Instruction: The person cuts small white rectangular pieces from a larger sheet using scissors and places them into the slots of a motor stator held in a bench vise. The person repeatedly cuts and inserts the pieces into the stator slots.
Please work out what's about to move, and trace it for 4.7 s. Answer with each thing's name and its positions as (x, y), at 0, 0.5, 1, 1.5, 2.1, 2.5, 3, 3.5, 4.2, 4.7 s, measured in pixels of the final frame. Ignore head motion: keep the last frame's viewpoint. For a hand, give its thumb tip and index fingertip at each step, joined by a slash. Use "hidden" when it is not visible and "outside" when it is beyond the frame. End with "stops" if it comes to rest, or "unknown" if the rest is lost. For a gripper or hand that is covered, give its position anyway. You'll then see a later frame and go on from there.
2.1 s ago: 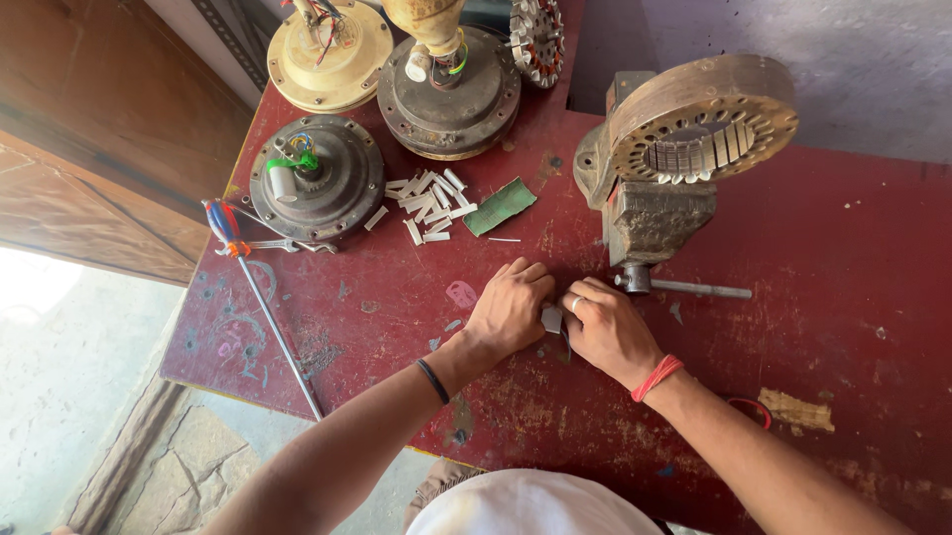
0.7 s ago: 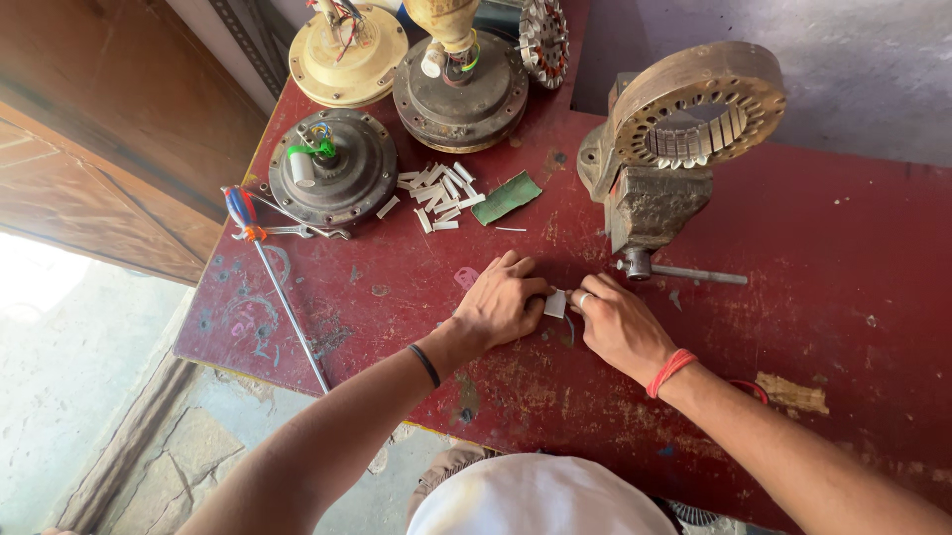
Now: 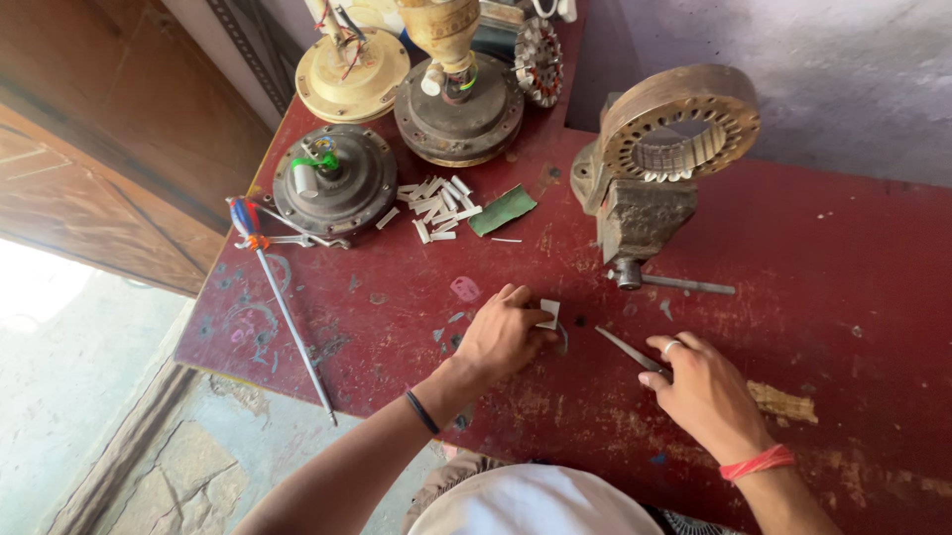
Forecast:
scissors with red and black handles: (662, 372) (656, 342) (646, 341) (643, 335) (647, 335) (648, 328) (647, 339) (649, 345) (677, 344) (658, 332)
white rectangular insulation paper piece: (549, 314) (557, 304) (554, 298) (553, 297) (554, 301) (558, 302) (558, 299) (557, 300) (546, 293) (548, 291)
left hand: (548, 340)/(549, 325) (545, 315)/(564, 303) (541, 303)/(556, 293) (540, 303)/(556, 292) (565, 298)/(543, 267) (566, 295)/(547, 244) (569, 294)/(545, 237) (569, 293)/(543, 233) (546, 291)/(540, 267) (555, 327)/(556, 297)
right hand: (641, 377)/(652, 340) (626, 332)/(631, 322) (606, 332)/(582, 306) (607, 331)/(579, 301) (612, 335)/(583, 298) (578, 316)/(581, 299) (580, 316)/(583, 301) (585, 326)/(585, 318) (624, 322)/(614, 301) (592, 311)/(587, 293)

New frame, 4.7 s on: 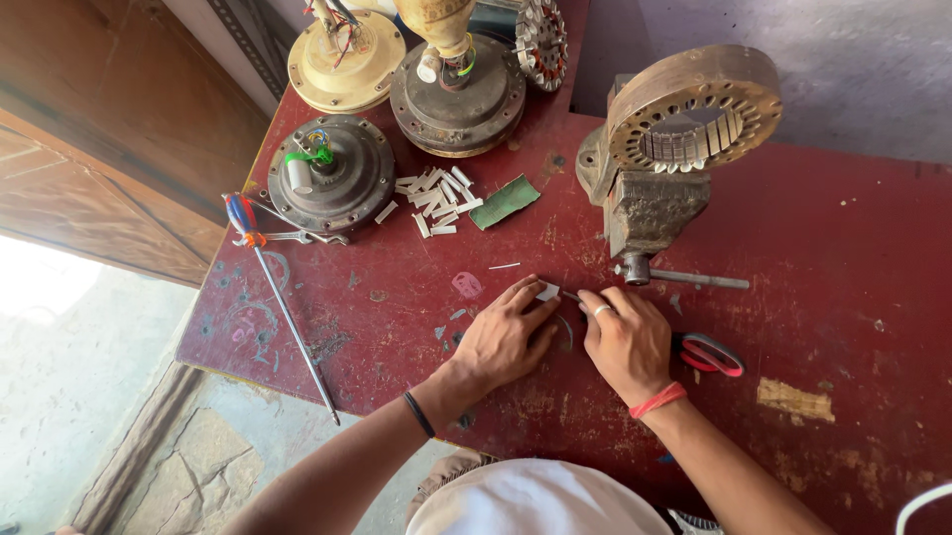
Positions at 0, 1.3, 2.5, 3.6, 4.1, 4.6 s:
scissors with red and black handles: (660, 334) (641, 319) (652, 333) (638, 319) stops
white rectangular insulation paper piece: (546, 291) (551, 273) stops
left hand: (553, 328)/(554, 298) (549, 312)/(555, 276) (542, 316)/(542, 271) (560, 273)/(539, 250) (553, 260)/(543, 239) (557, 262)/(539, 227)
right hand: (591, 311)/(587, 292) (585, 305)/(570, 280) (587, 298)/(586, 294) (581, 305)/(570, 278) (573, 304)/(565, 283) (571, 310)/(564, 292)

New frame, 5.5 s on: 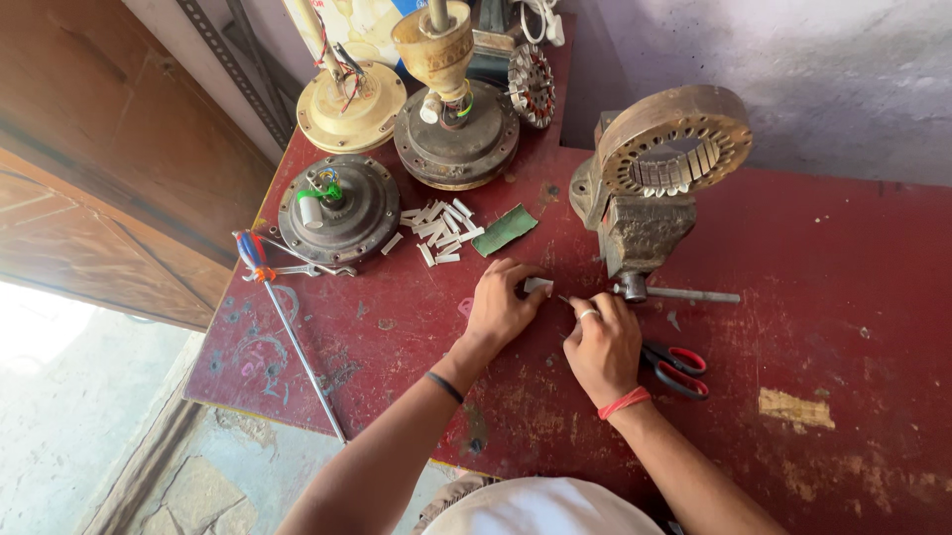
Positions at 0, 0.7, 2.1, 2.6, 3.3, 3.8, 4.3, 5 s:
scissors with red and black handles: (640, 346) (659, 329) (613, 257) (587, 251) (691, 374) (910, 436) stops
white rectangular insulation paper piece: (538, 285) (545, 293) (549, 294) (548, 292) (552, 300) (548, 315) (559, 326) (578, 332)
left hand: (549, 289)/(540, 273) (547, 320)/(554, 297) (550, 335)/(551, 298) (552, 332)/(552, 297) (535, 313)/(534, 282) (531, 310)/(524, 300) (538, 309)/(541, 295) (565, 318)/(559, 296)
right hand: (585, 324)/(578, 300) (587, 316)/(590, 310) (565, 304)/(575, 307) (565, 296)/(577, 305) (642, 347)/(648, 347) (582, 348)/(592, 331) (559, 341)/(570, 331) (571, 339)/(579, 324)

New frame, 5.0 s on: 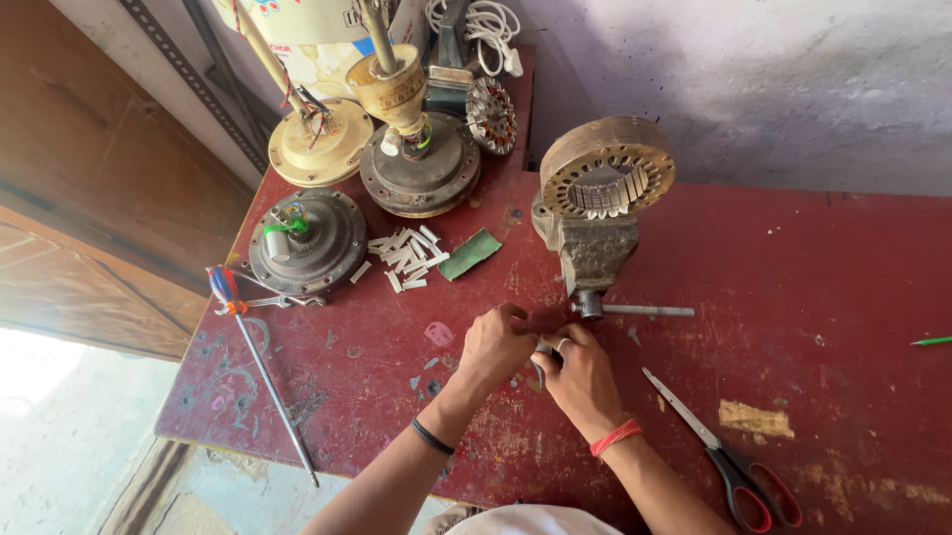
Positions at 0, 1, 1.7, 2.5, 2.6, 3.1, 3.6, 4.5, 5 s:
white rectangular insulation paper piece: (541, 346) (552, 339) (566, 322) (581, 316) (579, 315) (578, 317) (587, 324) (583, 257) (584, 261)
left hand: (529, 333)/(524, 311) (537, 331)/(534, 335) (556, 312)/(558, 314) (565, 332)/(571, 270) (563, 325)/(573, 280) (568, 318)/(571, 277) (571, 325)/(583, 305) (571, 258)/(572, 252) (573, 258)/(575, 255)
right hand: (535, 354)/(544, 338) (544, 356)/(552, 330) (564, 339)/(570, 310) (572, 333)/(584, 296) (571, 334)/(583, 296) (569, 333)/(573, 306) (575, 334)/(575, 318) (590, 268)/(581, 261) (597, 269)/(594, 257)

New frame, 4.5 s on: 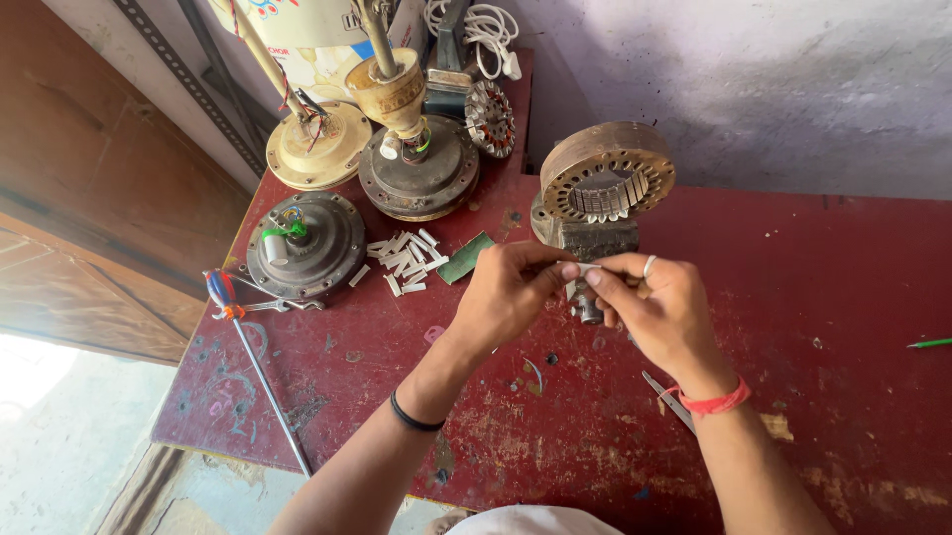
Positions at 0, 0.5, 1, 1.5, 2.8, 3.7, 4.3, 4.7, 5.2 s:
small folded white paper slot liner: hidden hidden hidden hidden hidden hidden (438, 270) (440, 269) (526, 304)
left hand: (573, 268)/(574, 262) (575, 269)/(576, 265) (559, 258)/(578, 271) (574, 268)/(578, 261) (527, 315)/(525, 308) (462, 285)/(445, 302) (442, 278)/(432, 253) (445, 273)/(439, 264) (524, 311)/(524, 313)
right hand: (592, 279)/(582, 271) (599, 280)/(596, 268) (607, 286)/(606, 295) (608, 285)/(595, 284) (612, 205)/(626, 177) (695, 248)/(720, 265) (663, 349)/(683, 382) (595, 378)/(623, 409) (538, 351)/(542, 358)

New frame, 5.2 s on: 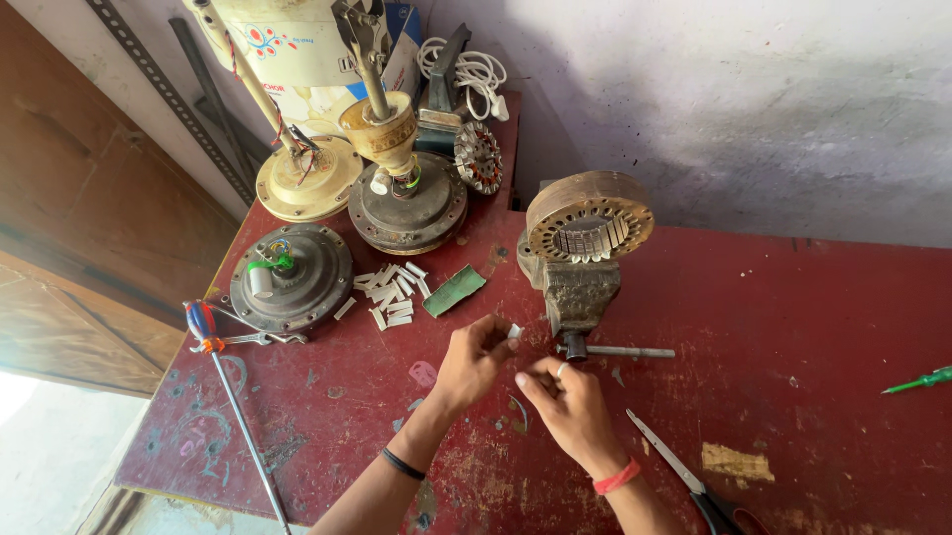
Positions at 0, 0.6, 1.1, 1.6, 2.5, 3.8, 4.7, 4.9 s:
small folded white paper slot liner: (513, 333) (509, 336) (510, 334) (505, 339) (503, 336) (508, 349) (495, 331) (496, 348)
left hand: (512, 340)/(512, 342) (508, 341)/(510, 337) (509, 338)/(508, 335) (503, 341)/(506, 338) (510, 335)/(508, 336) (504, 343)/(502, 345) (491, 324)/(489, 328) (493, 339)/(493, 336)
right hand: (525, 380)/(529, 387) (512, 334)/(513, 331) (516, 336)/(516, 342) (515, 342)/(512, 346) (517, 336)/(518, 336) (511, 349)/(513, 356) (517, 385)/(514, 390) (609, 424)/(604, 415)

